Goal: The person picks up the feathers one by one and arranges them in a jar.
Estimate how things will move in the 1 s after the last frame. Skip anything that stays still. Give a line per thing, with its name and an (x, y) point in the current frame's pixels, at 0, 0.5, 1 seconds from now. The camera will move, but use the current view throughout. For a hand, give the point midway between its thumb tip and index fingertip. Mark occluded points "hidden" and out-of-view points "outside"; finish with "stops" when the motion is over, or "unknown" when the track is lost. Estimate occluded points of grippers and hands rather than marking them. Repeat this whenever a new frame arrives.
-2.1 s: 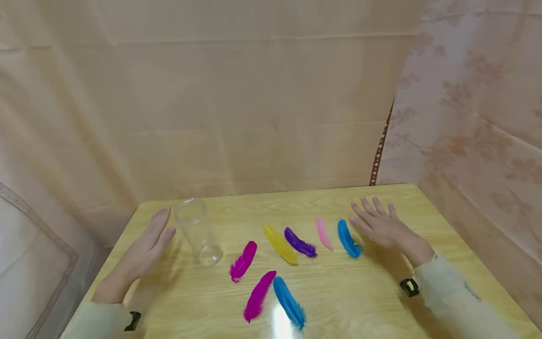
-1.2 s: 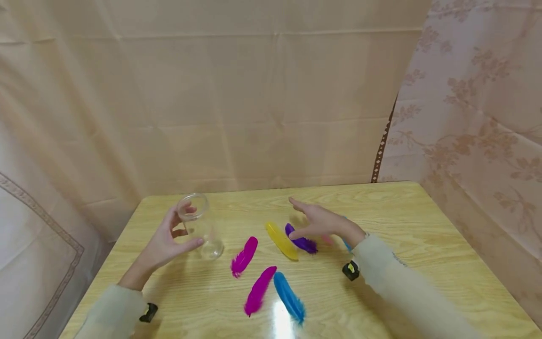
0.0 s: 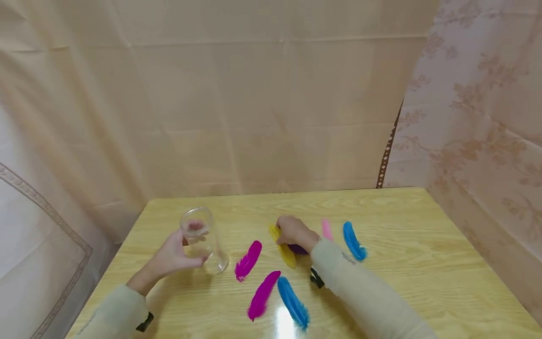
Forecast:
right hand: (278, 237) (278, 237) (269, 229)

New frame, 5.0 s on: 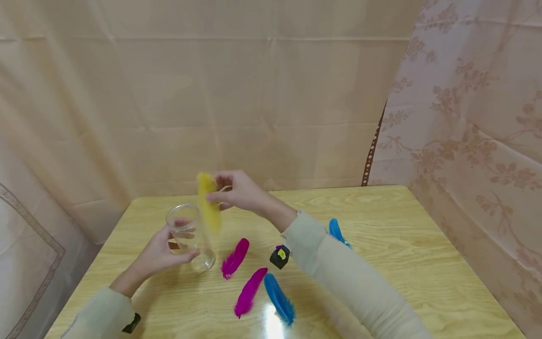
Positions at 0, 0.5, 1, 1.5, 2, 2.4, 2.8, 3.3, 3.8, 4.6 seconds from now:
yellow feather: (209, 202) (199, 197) (193, 197) (190, 188) (184, 203) (185, 209) (185, 214) (185, 217) (186, 216) (200, 245)
right hand: (207, 196) (197, 180) (191, 175) (190, 165) (178, 180) (176, 185) (175, 191) (174, 194) (175, 193) (179, 190)

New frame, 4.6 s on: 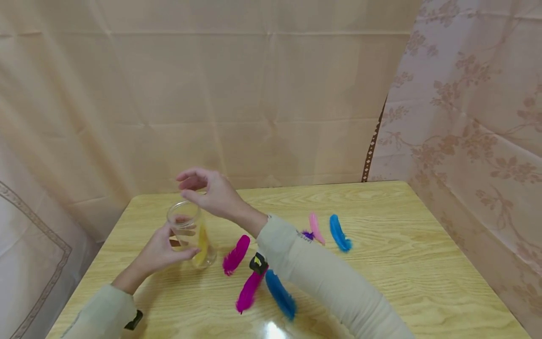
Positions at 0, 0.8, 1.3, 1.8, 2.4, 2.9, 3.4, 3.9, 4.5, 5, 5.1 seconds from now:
magenta feather: (236, 255) (236, 255) (236, 255) (236, 255) (236, 255) (236, 255) (236, 255) (234, 256) (232, 252) (226, 248) (225, 246)
right hand: (180, 188) (204, 197) (227, 219) (243, 235) (245, 240) (244, 242) (245, 243) (239, 244) (242, 247) (235, 243) (231, 241)

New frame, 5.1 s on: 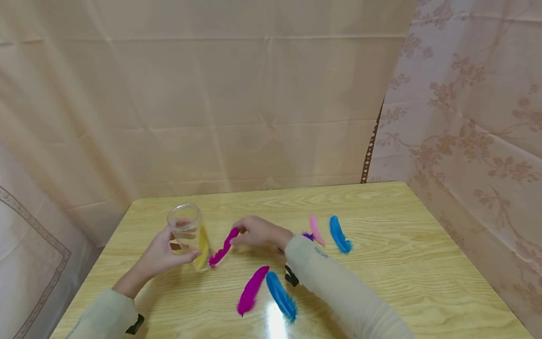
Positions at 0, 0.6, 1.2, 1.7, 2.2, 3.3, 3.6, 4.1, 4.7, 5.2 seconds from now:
magenta feather: (225, 248) (227, 231) (227, 230) (224, 227) (220, 220) (217, 210) (216, 206) (215, 202) (207, 193) (196, 190)
right hand: (232, 242) (228, 229) (225, 222) (223, 217) (219, 211) (214, 200) (213, 195) (212, 192) (204, 181) (192, 179)

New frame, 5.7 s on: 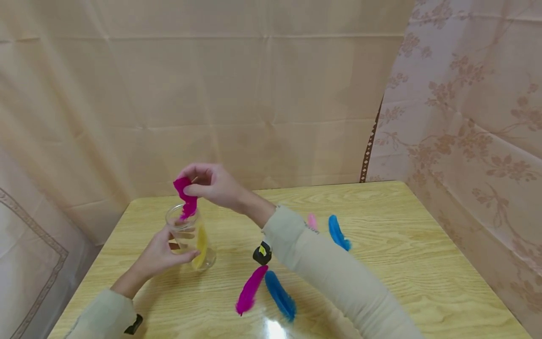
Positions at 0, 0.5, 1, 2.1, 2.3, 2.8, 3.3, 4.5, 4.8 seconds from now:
magenta feather: (187, 198) (185, 204) (185, 208) (185, 213) (185, 213) (199, 249) stops
right hand: (182, 187) (179, 196) (177, 200) (178, 204) (178, 204) (178, 206) (178, 205) (243, 245) (258, 257)

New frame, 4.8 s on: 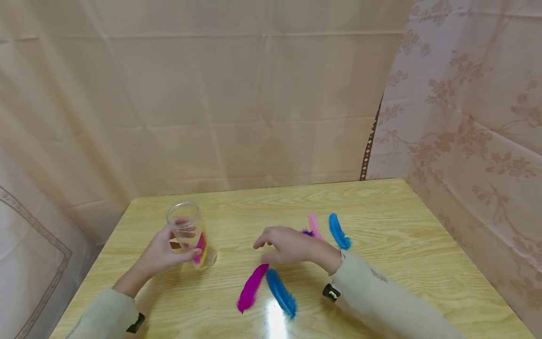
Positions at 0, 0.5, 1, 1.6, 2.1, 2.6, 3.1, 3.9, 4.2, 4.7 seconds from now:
long magenta feather: (252, 287) (252, 287) (252, 287) (252, 288) (252, 288) (251, 287) (252, 285) (248, 271) (244, 269) (240, 255)
right hand: (258, 255) (263, 268) (261, 270) (261, 270) (263, 268) (261, 268) (261, 266) (257, 254) (256, 253) (252, 240)

